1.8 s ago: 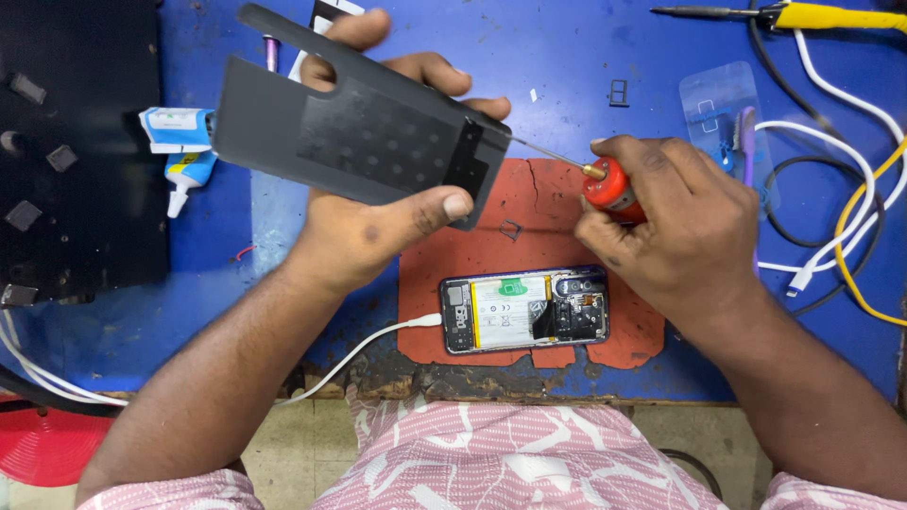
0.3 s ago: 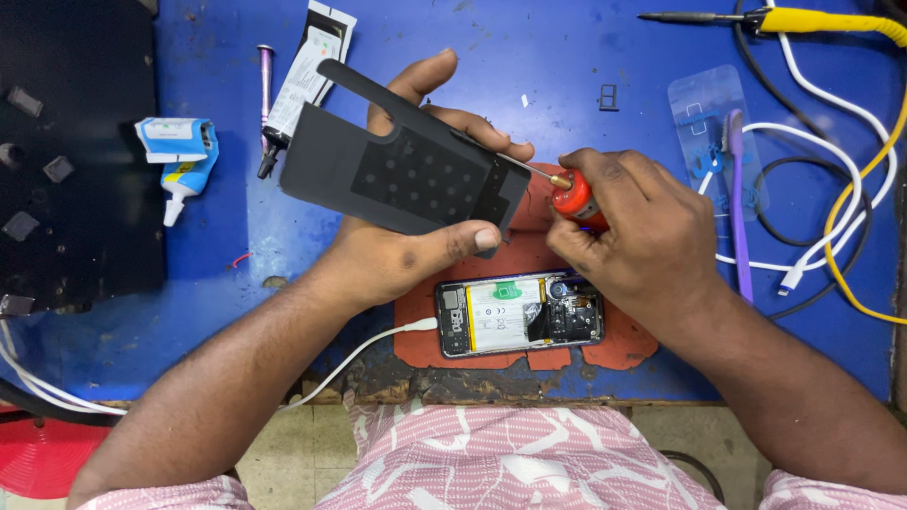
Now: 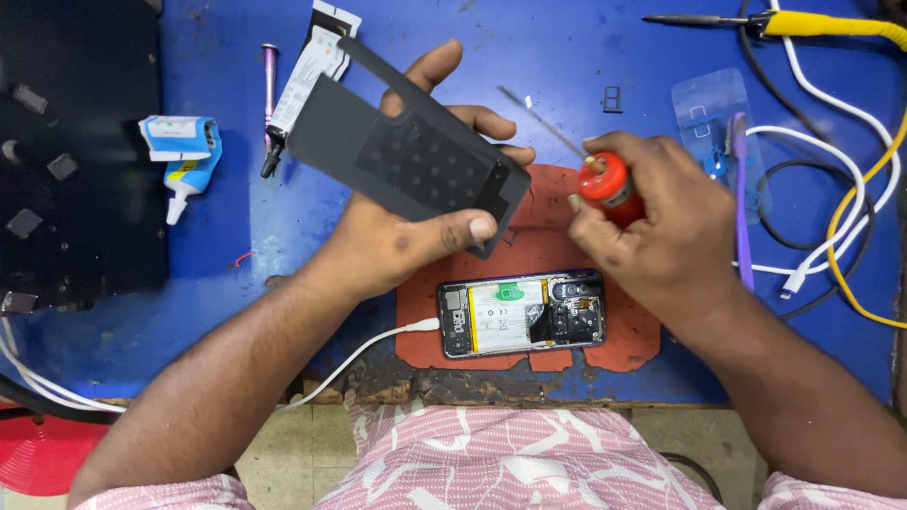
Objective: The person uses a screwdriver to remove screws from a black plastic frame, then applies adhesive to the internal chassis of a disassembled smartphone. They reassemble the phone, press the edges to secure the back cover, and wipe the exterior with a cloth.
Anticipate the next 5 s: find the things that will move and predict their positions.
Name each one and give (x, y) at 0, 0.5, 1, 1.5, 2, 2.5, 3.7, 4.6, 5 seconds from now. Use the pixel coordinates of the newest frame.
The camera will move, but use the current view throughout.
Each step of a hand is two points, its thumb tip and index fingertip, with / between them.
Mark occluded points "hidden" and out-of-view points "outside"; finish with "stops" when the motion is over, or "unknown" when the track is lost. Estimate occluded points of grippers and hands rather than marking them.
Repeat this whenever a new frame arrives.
phone back cover, blue outside and black inside: (408, 153) (430, 168) (431, 162) (440, 202) stops
red electric screwdriver tool: (611, 188) (576, 199) (616, 185) (629, 169) (631, 173) (615, 186) (603, 198) (581, 216) (625, 184)
left hand: (493, 229)/(442, 70) (513, 229)/(496, 144) (473, 220)/(478, 74) (425, 186)/(505, 91) (431, 186)/(507, 102) (430, 187)/(505, 99) (430, 177)/(493, 92) (440, 192)/(482, 79) (419, 169)/(491, 83)
right hand: (581, 197)/(598, 146) (558, 215)/(573, 160) (592, 191)/(612, 141) (617, 184)/(624, 128) (614, 189)/(629, 134) (595, 201)/(607, 140) (590, 214)/(599, 160) (560, 233)/(575, 182) (604, 194)/(623, 143)

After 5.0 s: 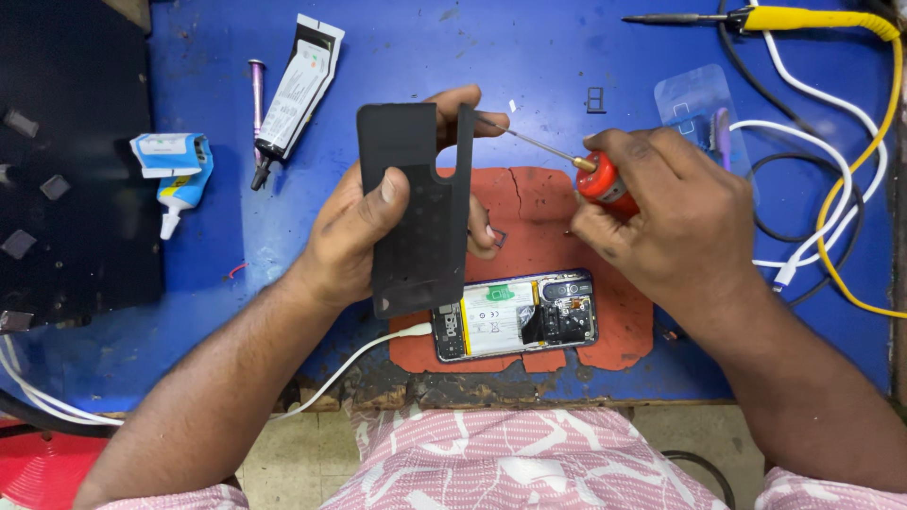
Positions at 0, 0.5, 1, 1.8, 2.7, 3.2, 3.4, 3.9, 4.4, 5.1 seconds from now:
phone back cover, blue outside and black inside: (415, 208) (418, 213) (420, 217) (420, 218) (402, 198) (363, 138) (326, 121) (315, 113) (378, 109) (498, 176)
red electric screwdriver tool: (604, 183) (601, 183) (601, 181) (602, 187) (581, 203) (576, 206) (576, 206) (580, 210) (651, 122) (604, 206)
left hand: (391, 178)/(465, 91) (391, 182)/(478, 113) (399, 184)/(478, 115) (387, 188)/(481, 115) (315, 123)/(435, 70) (229, 112)/(353, 74) (175, 111)/(299, 64) (176, 128)/(280, 66) (362, 154)/(275, 15) (444, 183)/(448, 129)
right hand: (585, 193)/(598, 143) (587, 198)/(598, 143) (587, 199)/(599, 140) (585, 207)/(596, 150) (563, 211)/(565, 157) (554, 214)/(561, 163) (560, 216)/(566, 168) (562, 226)/(567, 170) (624, 147)/(652, 69) (554, 214)/(555, 190)

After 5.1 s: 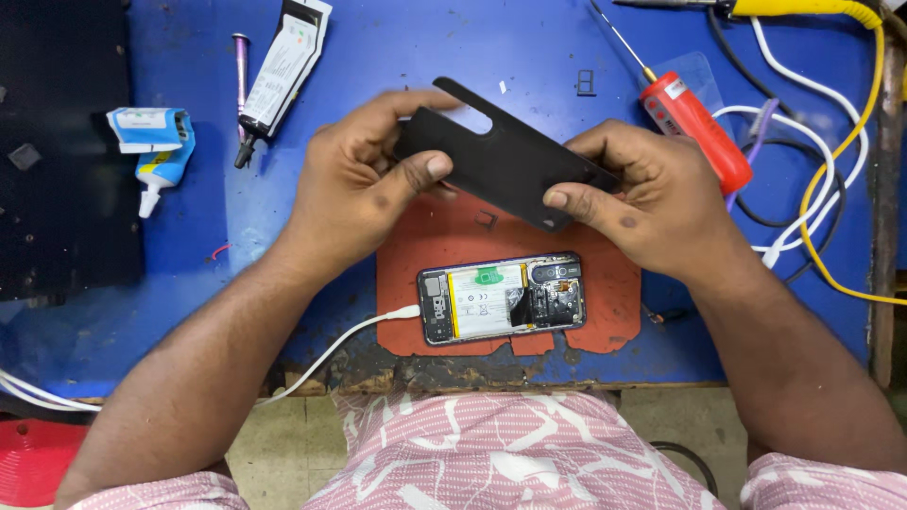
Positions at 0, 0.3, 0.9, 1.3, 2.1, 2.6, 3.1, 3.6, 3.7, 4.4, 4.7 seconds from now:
phone back cover, blue outside and black inside: (503, 156) (470, 111) (470, 89) (527, 184) (731, 321) (578, 310) (495, 310) (489, 308) stops
smartphone: (500, 299) (500, 299) (500, 299) (500, 299) (500, 299) (500, 299) (469, 317) (469, 312) (469, 311) (482, 311) (479, 313)
left hand: (450, 160)/(456, 106) (400, 106)/(400, 91) (388, 97)/(399, 76) (427, 166)/(470, 149) (681, 314)/(696, 287) (423, 308)/(428, 287) (402, 331)/(404, 305) (446, 346)/(440, 281) (445, 349)/(439, 281) (453, 356)/(443, 282) (454, 355)/(442, 280)
right hand: (556, 196)/(558, 172) (602, 152)/(608, 144) (675, 65)/(691, 57) (580, 242)/(566, 178) (707, 379)/(727, 353) (578, 361)/(576, 306) (515, 362)/(496, 306) (517, 361)/(497, 309) (515, 360)/(500, 312) (519, 362)/(499, 317) (519, 364)/(498, 319)

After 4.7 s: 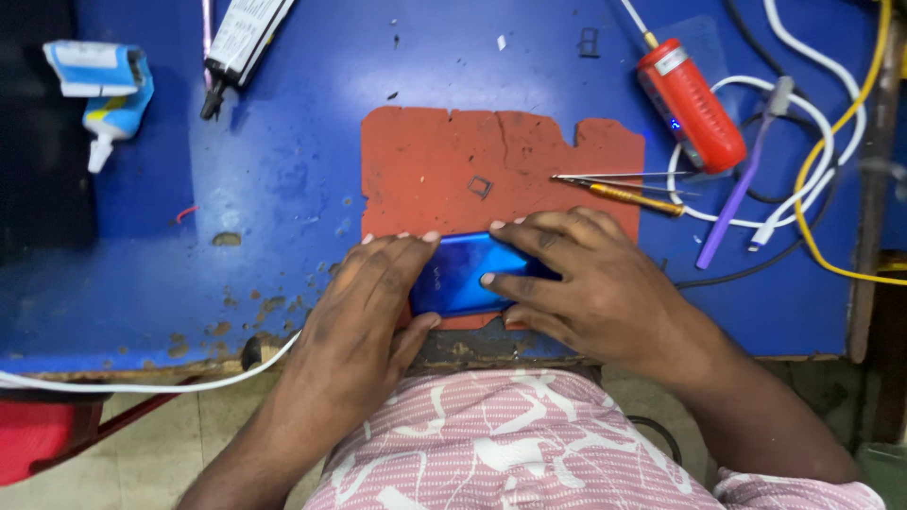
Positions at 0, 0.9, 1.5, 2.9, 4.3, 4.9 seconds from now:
phone back cover, blue outside and black inside: (479, 273) (489, 271) (489, 270) (486, 304) (445, 259) (447, 253)
smartphone: (479, 275) (487, 273) (493, 277) (484, 333) (425, 285) (421, 278)
small square card tray: (479, 187) (479, 187) (479, 187) (479, 187) (485, 193) (479, 258)
left hand: (440, 321)/(431, 234) (439, 320)/(437, 253) (451, 342)/(440, 259) (429, 312)/(441, 275) (365, 300)/(381, 281) (365, 305)/(380, 280)
right hand: (512, 331)/(491, 281) (550, 316)/(537, 280) (549, 320)/(542, 279) (537, 315)/(527, 295) (489, 202)/(507, 188) (495, 265)/(502, 253)

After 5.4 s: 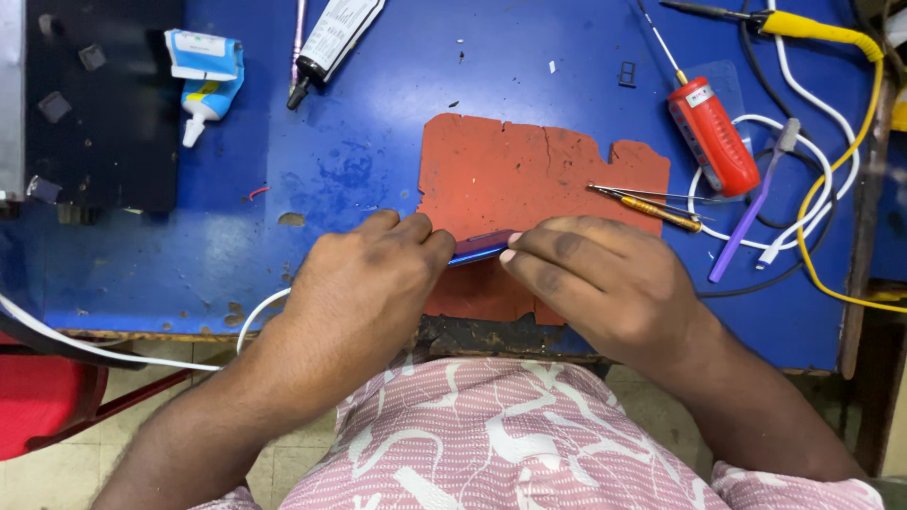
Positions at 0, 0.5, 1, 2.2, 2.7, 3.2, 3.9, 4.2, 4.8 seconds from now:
smartphone: (479, 251) (479, 253) (477, 252) (319, 124) (325, 136) (296, 136) (291, 113) (294, 119) (328, 127)
white charging cable: (255, 312) (255, 312) (255, 312) (375, 331) (359, 340) (334, 344) (375, 312) (391, 299) (399, 318)
black dual SIM tray: (626, 74) (626, 74) (626, 74) (626, 74) (626, 74) (445, 76) (487, 165) (475, 208) (376, 245)
left hand: (405, 288)/(422, 265) (405, 282)/(423, 263) (410, 275)/(423, 261) (318, 164)/(358, 118) (289, 132)/(360, 117) (224, 128)/(312, 102) (271, 116)/(328, 84) (268, 124)/(325, 81) (313, 124)/(370, 107)
right hand: (530, 278)/(517, 253) (515, 259)/(522, 248) (518, 277)/(519, 252) (619, 100)/(614, 73) (609, 66)/(614, 43) (452, 81)/(462, 65) (512, 147)/(518, 128) (502, 204)/(513, 187) (412, 251)/(395, 242)

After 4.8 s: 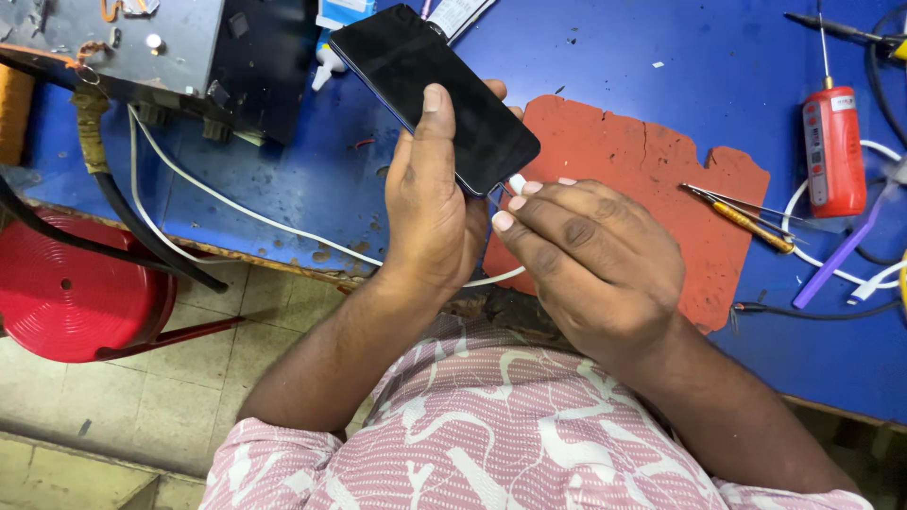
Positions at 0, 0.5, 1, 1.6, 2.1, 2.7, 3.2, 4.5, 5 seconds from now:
smartphone: (434, 99) (434, 97) (437, 95) (440, 94) (457, 103) (481, 114) (567, 198) (548, 216) (571, 210)
white charging cable: (479, 282) (486, 279) (489, 280) (495, 280) (509, 283) (496, 301) (492, 326) (513, 312) (497, 317)
left hand: (424, 93)/(472, 87) (431, 96)/(484, 89) (446, 97)/(481, 94) (455, 105)/(485, 94) (485, 121)/(511, 107) (496, 130)/(526, 128) (553, 243)/(571, 230) (550, 175)/(549, 147) (597, 163)/(598, 138)
right hand: (507, 218)/(496, 205) (524, 224)/(511, 208) (511, 250)/(526, 225) (517, 238)/(525, 220) (526, 215)/(545, 209) (515, 236)/(549, 227) (584, 245)/(569, 210) (571, 271)/(601, 228) (567, 259)/(564, 211)

